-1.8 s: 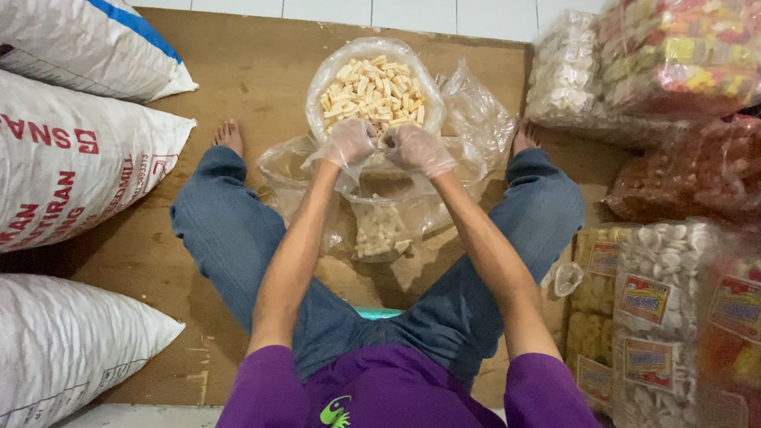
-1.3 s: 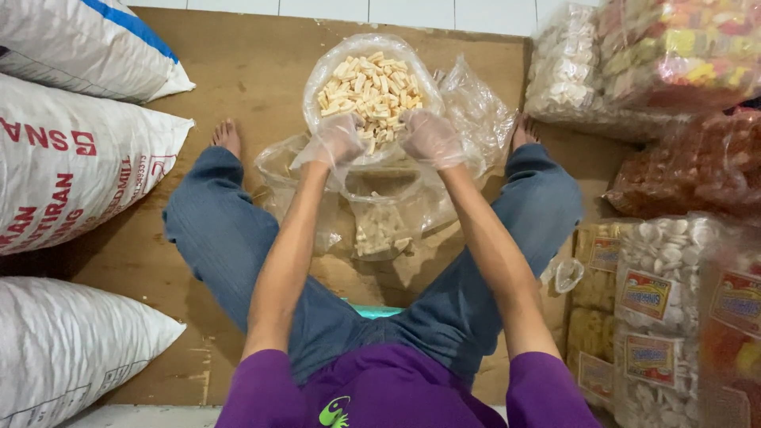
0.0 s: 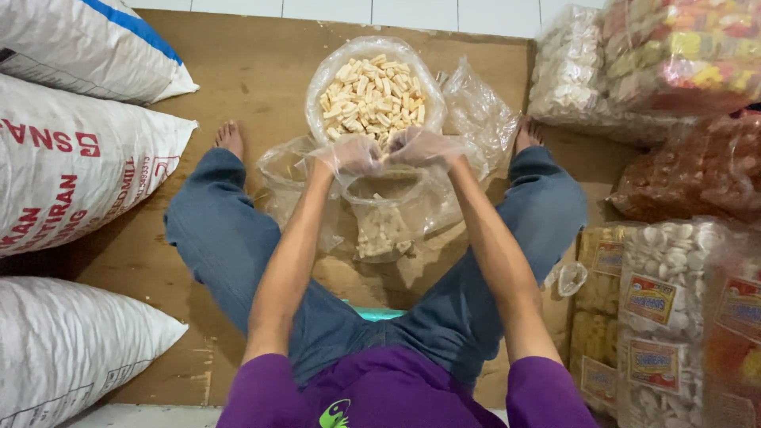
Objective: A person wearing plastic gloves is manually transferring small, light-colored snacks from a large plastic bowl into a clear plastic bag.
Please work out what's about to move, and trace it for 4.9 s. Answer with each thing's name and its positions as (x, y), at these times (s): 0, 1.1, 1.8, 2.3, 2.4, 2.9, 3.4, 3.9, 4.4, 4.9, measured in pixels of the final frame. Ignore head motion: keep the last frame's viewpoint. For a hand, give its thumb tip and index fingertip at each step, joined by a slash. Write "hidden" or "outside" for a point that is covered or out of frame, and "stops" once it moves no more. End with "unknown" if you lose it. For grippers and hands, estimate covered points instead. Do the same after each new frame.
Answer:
handful of pale snack sticks: (384, 156) (381, 139) (378, 151) (372, 139) (376, 139) (380, 149) (378, 141) (382, 140) (373, 157) (362, 135)
left hand: (381, 170)/(377, 166) (373, 156)/(362, 144) (361, 176)/(354, 173) (377, 161)/(372, 150) (374, 159)/(371, 148) (371, 171)/(365, 165) (364, 155)/(367, 147) (380, 151)/(377, 135) (366, 182)/(367, 182) (359, 162)/(358, 161)
right hand: (392, 163)/(397, 164) (395, 136)/(392, 135) (393, 162)/(405, 159) (385, 145)/(396, 144) (385, 143)/(396, 144) (398, 162)/(407, 164) (424, 130)/(419, 125) (392, 143)/(399, 142) (381, 173)/(386, 173) (375, 140)/(381, 129)

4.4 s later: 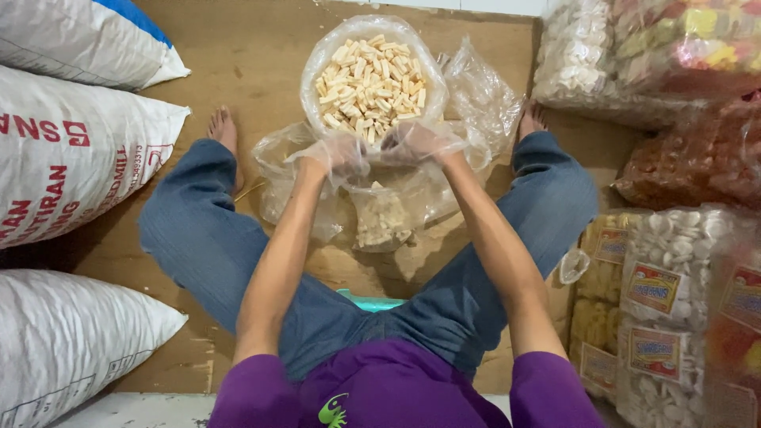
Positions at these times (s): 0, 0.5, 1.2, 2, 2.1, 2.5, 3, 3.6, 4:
handful of pale snack sticks: (373, 146) (362, 123) (376, 127) (372, 122) (370, 122) (375, 116) (374, 136) (370, 127) (373, 124)
left hand: (366, 172)/(367, 173) (359, 151)/(358, 150) (373, 149)/(368, 142) (363, 140)/(366, 140) (361, 141)/(366, 141) (365, 137)/(369, 132) (365, 153)/(365, 150) (364, 143)/(361, 142) (356, 135)/(353, 135)
right hand: (381, 163)/(387, 164) (375, 128)/(381, 116) (379, 144)/(385, 144) (368, 132)/(373, 131) (368, 131)/(372, 131) (373, 128)/(380, 126) (380, 154)/(386, 148) (370, 136)/(375, 132) (370, 129)/(373, 129)

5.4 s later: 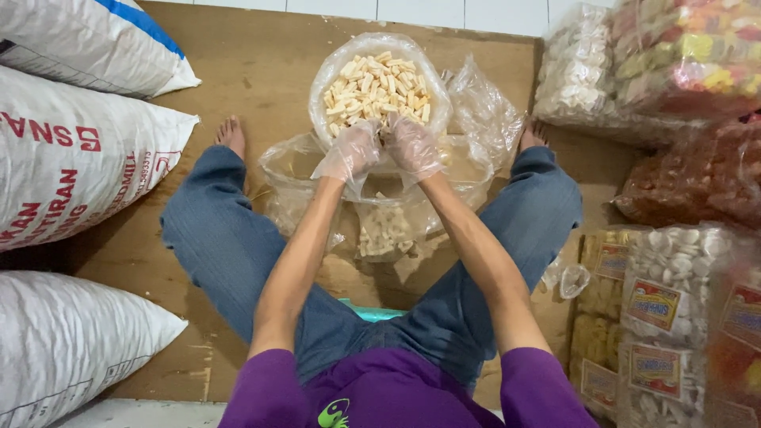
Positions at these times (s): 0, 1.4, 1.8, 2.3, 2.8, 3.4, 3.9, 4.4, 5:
handful of pale snack sticks: (384, 131) (382, 137) (380, 142) (374, 145) (369, 144) (376, 169) (388, 126) (393, 120) (388, 126)
left hand: (377, 143)/(376, 140) (380, 150)/(380, 143) (376, 154)/(374, 150) (357, 158)/(352, 161) (355, 154)/(355, 158) (366, 168)/(365, 169) (379, 135)/(378, 128) (383, 139)/(376, 124) (382, 146)/(377, 129)
right hand: (387, 133)/(393, 124) (383, 146)/(391, 142) (383, 159)/(388, 160) (387, 160)/(389, 155) (371, 153)/(373, 150) (384, 183)/(382, 180) (391, 127)/(395, 110) (395, 131)/(402, 115) (390, 135)/(396, 128)

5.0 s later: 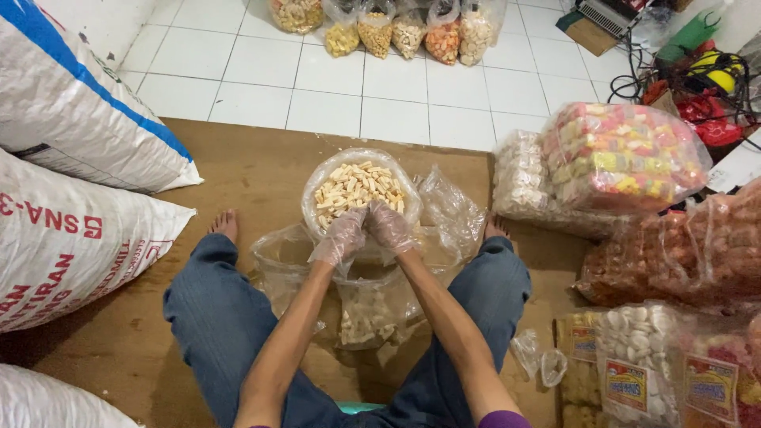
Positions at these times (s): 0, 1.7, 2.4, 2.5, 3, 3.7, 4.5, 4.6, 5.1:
handful of pale snack sticks: (367, 212) (358, 215) (366, 231) (366, 243) (356, 224) (353, 223) (361, 226) (361, 223) (363, 219)
left hand: (362, 228)/(358, 214) (347, 224)/(351, 222) (357, 239)/(362, 238) (356, 252)/(356, 250) (333, 232)/(334, 235) (343, 236)/(342, 240) (351, 237)/(346, 232) (348, 235)/(339, 224) (349, 222)/(342, 215)
right hand: (369, 220)/(374, 214) (378, 217)/(374, 210) (372, 249)/(376, 250) (373, 260)/(376, 257) (360, 236)/(365, 233) (353, 229)/(356, 229) (373, 241)/(372, 234) (373, 236)/(373, 225) (373, 228)/(377, 221)

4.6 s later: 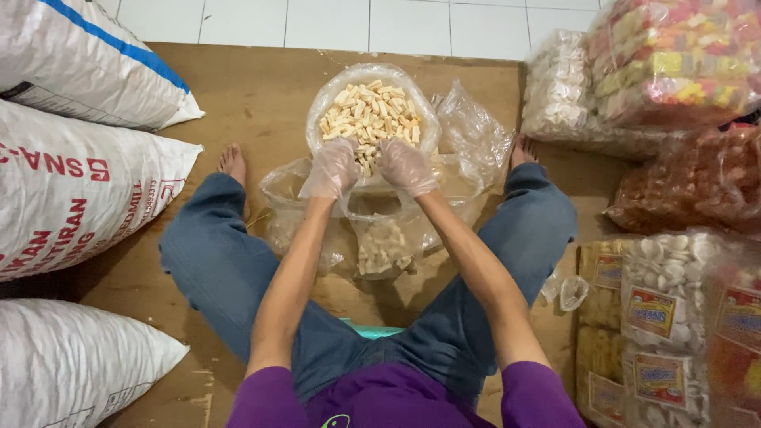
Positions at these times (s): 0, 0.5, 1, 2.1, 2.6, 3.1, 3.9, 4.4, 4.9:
left hand: (355, 171)/(345, 158) (355, 156)/(347, 149) (355, 164)/(356, 152) (352, 172)/(349, 168) (346, 170)/(345, 170) (362, 166)/(355, 169) (364, 168)/(355, 163) (374, 164)/(369, 154) (378, 162)/(371, 162)
right hand: (383, 170)/(383, 158) (383, 161)/(386, 154) (375, 167)/(378, 150) (392, 167)/(386, 159) (361, 171)/(367, 163) (369, 169)/(376, 170) (386, 151)/(388, 147) (398, 142)/(389, 145) (374, 157)/(383, 163)

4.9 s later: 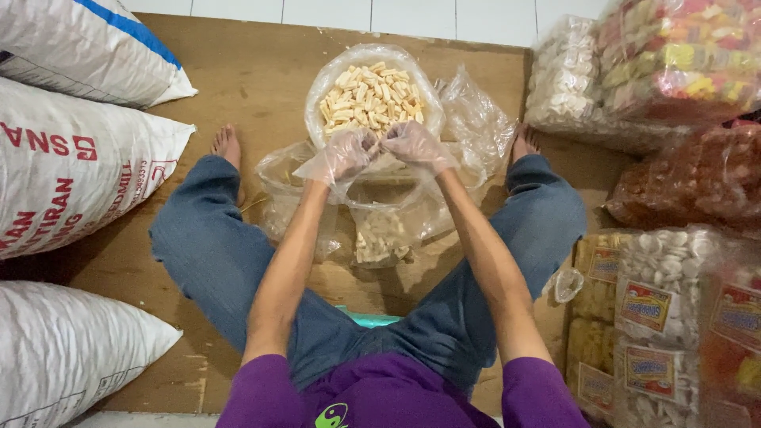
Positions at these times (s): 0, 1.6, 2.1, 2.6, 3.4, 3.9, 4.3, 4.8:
handful of pale snack sticks: (379, 143) (372, 144) (373, 143) (374, 152) (362, 146) (363, 146) (365, 142) (371, 159)
left hand: (381, 152)/(374, 152) (371, 161)/(367, 155) (375, 164)/(372, 160) (376, 167)/(373, 165) (353, 153)/(351, 156) (353, 151)/(350, 155) (354, 158)/(352, 161) (365, 173)/(364, 169)
right hand: (378, 146)/(386, 153) (393, 133)/(390, 137) (401, 135)/(398, 136) (380, 172)/(387, 170) (376, 144)/(380, 121) (370, 152)/(371, 149) (370, 141)/(376, 147) (380, 167)/(379, 163)

